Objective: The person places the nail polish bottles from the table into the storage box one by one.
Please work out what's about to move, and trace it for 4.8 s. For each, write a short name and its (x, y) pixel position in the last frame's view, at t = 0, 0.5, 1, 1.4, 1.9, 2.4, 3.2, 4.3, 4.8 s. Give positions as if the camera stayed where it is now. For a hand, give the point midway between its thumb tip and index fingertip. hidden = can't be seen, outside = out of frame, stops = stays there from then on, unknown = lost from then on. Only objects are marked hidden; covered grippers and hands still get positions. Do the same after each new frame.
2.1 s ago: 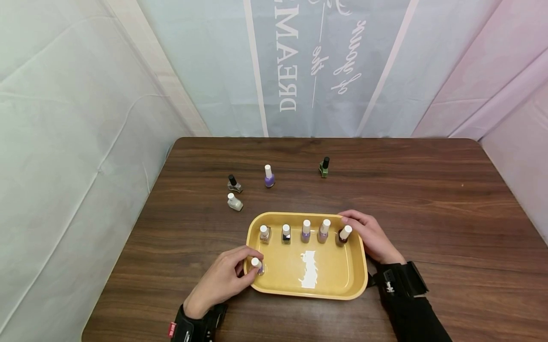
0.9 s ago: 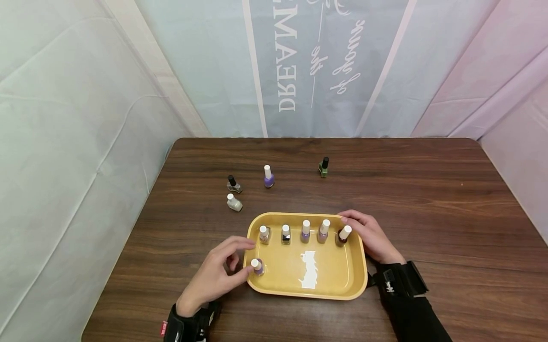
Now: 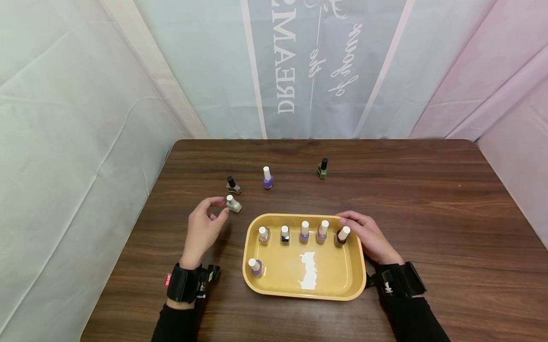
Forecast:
white nail polish bottle with white cap: (233, 203) (233, 203) (233, 204) (234, 203) (234, 203) (234, 204) (235, 205) (243, 211) (256, 222)
left hand: (227, 207) (232, 201) (234, 202) (234, 202) (234, 202) (234, 202) (235, 203) (243, 210) (256, 222)

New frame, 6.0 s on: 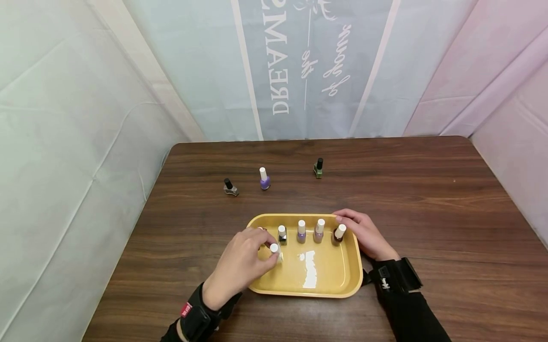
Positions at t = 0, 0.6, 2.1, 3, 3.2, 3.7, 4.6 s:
white nail polish bottle with white cap: (277, 253) (280, 261) (281, 266) stops
left hand: (279, 255) (282, 263) (283, 269) (284, 270) (284, 269) (286, 269) (259, 220)

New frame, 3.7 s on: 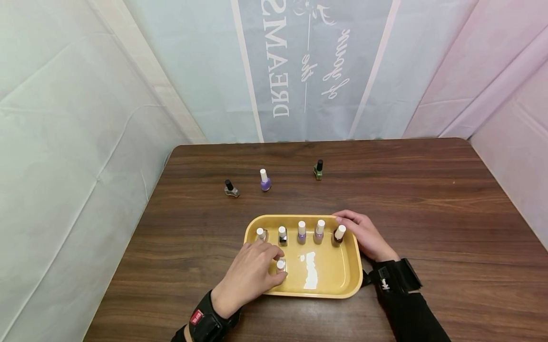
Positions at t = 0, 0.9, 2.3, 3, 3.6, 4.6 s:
left hand: (286, 269) (260, 221) (230, 187) stops

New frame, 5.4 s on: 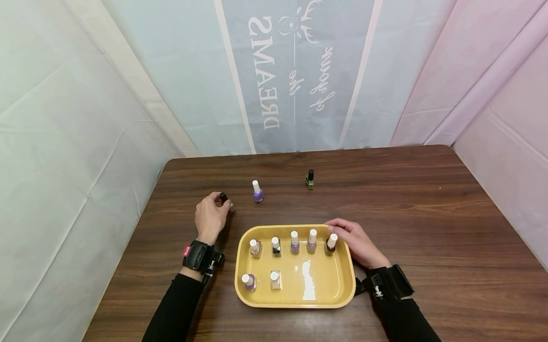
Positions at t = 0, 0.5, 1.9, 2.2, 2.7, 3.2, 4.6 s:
gray glitter nail polish bottle with black cap: (227, 202) (230, 202) (261, 225) (271, 237) (282, 253) (292, 265) (297, 272)
left hand: (229, 200) (233, 201) (265, 227) (274, 238) (287, 254) (297, 267) (304, 275)

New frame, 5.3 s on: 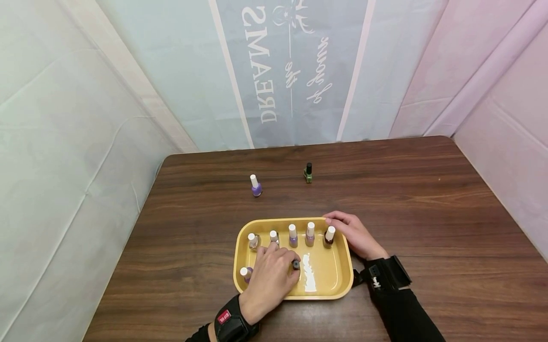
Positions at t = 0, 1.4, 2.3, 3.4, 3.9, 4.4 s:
left hand: (301, 271) (299, 267) (248, 206) (256, 184) (258, 186) (257, 188)

